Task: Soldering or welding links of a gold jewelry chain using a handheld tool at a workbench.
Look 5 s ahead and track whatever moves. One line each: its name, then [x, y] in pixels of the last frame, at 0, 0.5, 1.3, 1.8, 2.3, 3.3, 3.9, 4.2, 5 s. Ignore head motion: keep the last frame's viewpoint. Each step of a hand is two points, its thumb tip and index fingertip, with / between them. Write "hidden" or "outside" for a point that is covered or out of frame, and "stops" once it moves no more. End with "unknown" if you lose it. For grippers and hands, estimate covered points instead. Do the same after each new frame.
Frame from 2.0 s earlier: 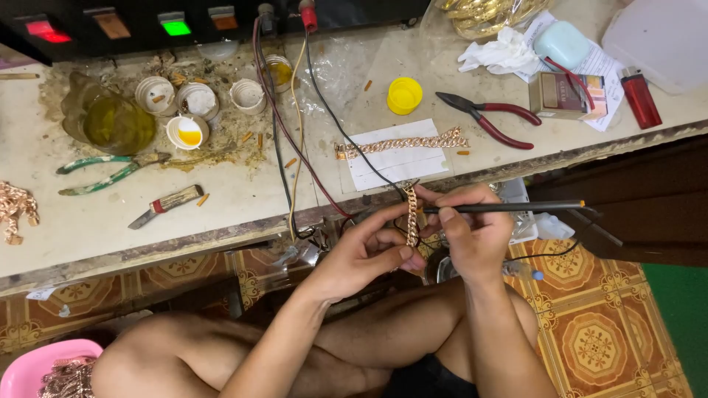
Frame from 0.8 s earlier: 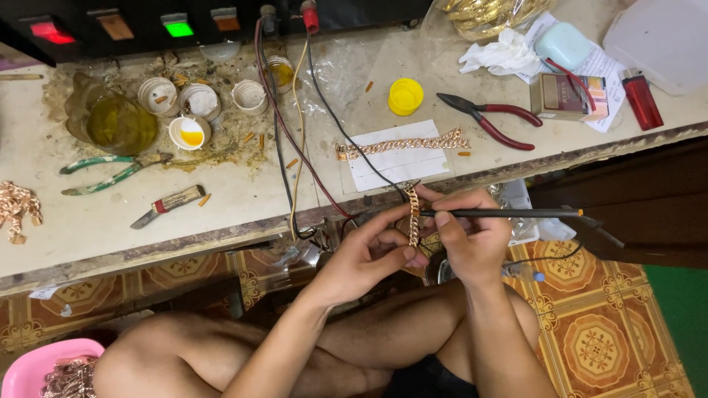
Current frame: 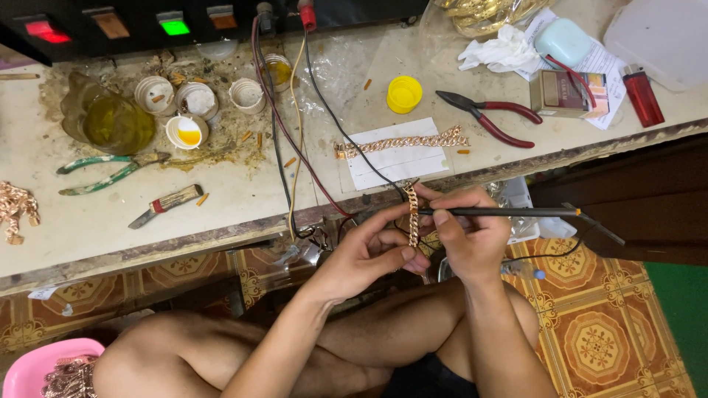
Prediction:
rose-gold chain bracelet: [414, 218] [414, 217] [413, 216] [413, 216] [413, 216] [415, 216] [418, 203] [423, 201] [410, 218]
black corded pen tool: [500, 211] [501, 211] [503, 215] [506, 226] [506, 228] [549, 207] [199, 91] [198, 106] [516, 186]
right hand: [433, 209]/[434, 207] [433, 207]/[433, 206] [436, 212]/[435, 212] [431, 214]/[433, 212] [432, 214]/[432, 214] [487, 197]/[469, 201] [162, 130]/[174, 124] [168, 133]/[174, 128] [448, 191]/[451, 183]

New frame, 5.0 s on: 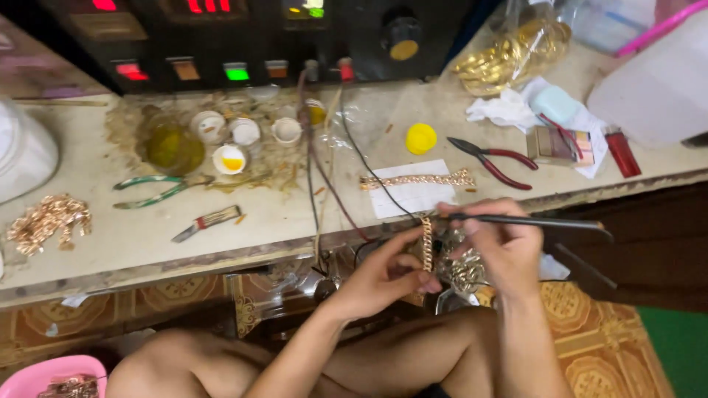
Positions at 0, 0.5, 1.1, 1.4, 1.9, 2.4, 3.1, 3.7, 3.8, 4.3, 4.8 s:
right hand: [463, 222]/[464, 215] [456, 223]/[454, 222] stops

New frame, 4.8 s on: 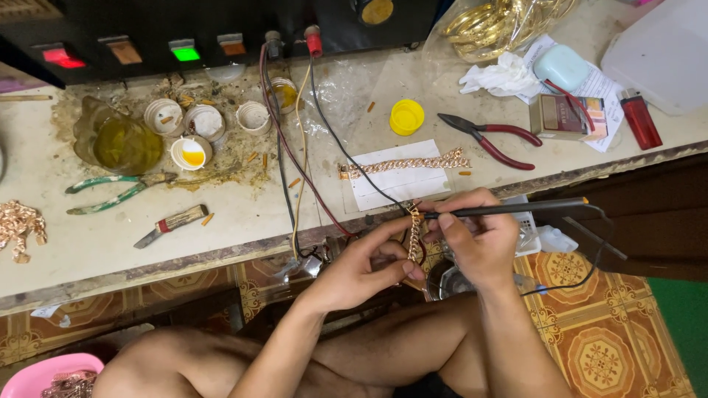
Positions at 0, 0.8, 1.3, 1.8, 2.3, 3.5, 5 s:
black corded pen tool: [506, 208] [504, 213] [502, 211] [502, 211] [502, 211] [511, 234] [509, 248]
right hand: [442, 216]/[442, 212] [435, 220]/[435, 217] [434, 219]/[435, 217] [432, 218]/[434, 217] [435, 219]/[434, 216] [442, 230]/[441, 225] [433, 227]/[436, 228]

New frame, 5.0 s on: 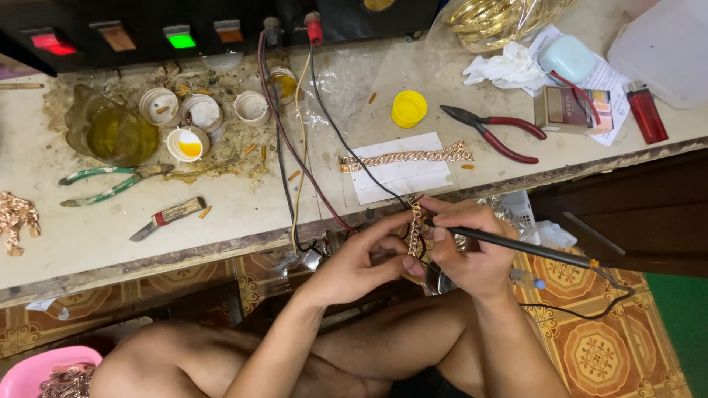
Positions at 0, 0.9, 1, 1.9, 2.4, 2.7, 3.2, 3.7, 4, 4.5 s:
black corded pen tool: [511, 243] [509, 241] [507, 239] [509, 239] [515, 200] [517, 195] [511, 201] [513, 217] [514, 211] [510, 217]
right hand: [434, 221]/[438, 222] [430, 223]/[434, 220] [430, 221]/[434, 218] [433, 219]/[436, 217] [456, 198]/[449, 201] [455, 199]/[451, 200] [444, 205]/[442, 206] [443, 212]/[440, 210] [450, 207]/[444, 205] [440, 211]/[439, 209]

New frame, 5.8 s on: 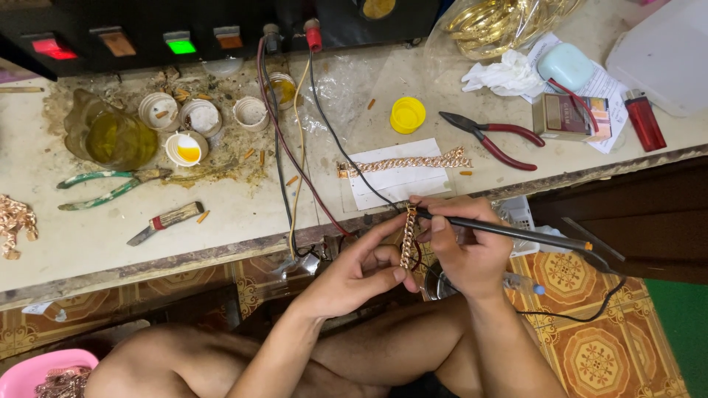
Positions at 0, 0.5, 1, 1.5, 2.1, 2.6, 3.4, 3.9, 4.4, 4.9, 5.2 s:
rose-gold chain bracelet: [408, 239] [409, 239] [409, 237] [407, 238] [407, 239] [407, 239] [399, 241] [393, 242] [401, 241] [407, 241] [406, 241]
black corded pen tool: [503, 230] [512, 225] [513, 232] [501, 234] [500, 236] [500, 236] [328, 103] [212, 118] [357, 185] [513, 231] [506, 223]
left hand: [403, 279]/[410, 215] [404, 278]/[418, 219] [406, 276]/[411, 219] [402, 276]/[410, 216] [403, 276]/[409, 216] [403, 276]/[409, 216] [406, 280]/[419, 222] [364, 257]/[372, 212] [405, 274]/[417, 218] [404, 280]/[414, 216] [402, 280]/[411, 216]
right hand: [434, 216]/[433, 212] [448, 212]/[450, 207] [451, 218]/[448, 210] [440, 218]/[438, 210] [439, 218]/[436, 210] [438, 218]/[437, 210] [281, 110]/[279, 118] [178, 134]/[192, 137] [302, 160]/[297, 141] [453, 221]/[454, 216] [444, 216]/[444, 213]

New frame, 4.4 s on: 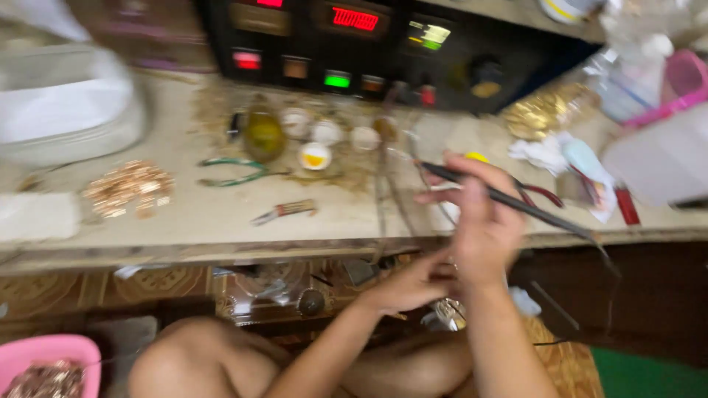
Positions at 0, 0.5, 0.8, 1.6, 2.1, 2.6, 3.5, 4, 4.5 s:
black corded pen tool: [507, 200] [560, 263] [554, 257] [552, 257] [549, 257] stops
right hand: [473, 177]/[453, 165] [517, 248]/[513, 246] [510, 244]/[505, 243] [507, 244]/[502, 243] stops

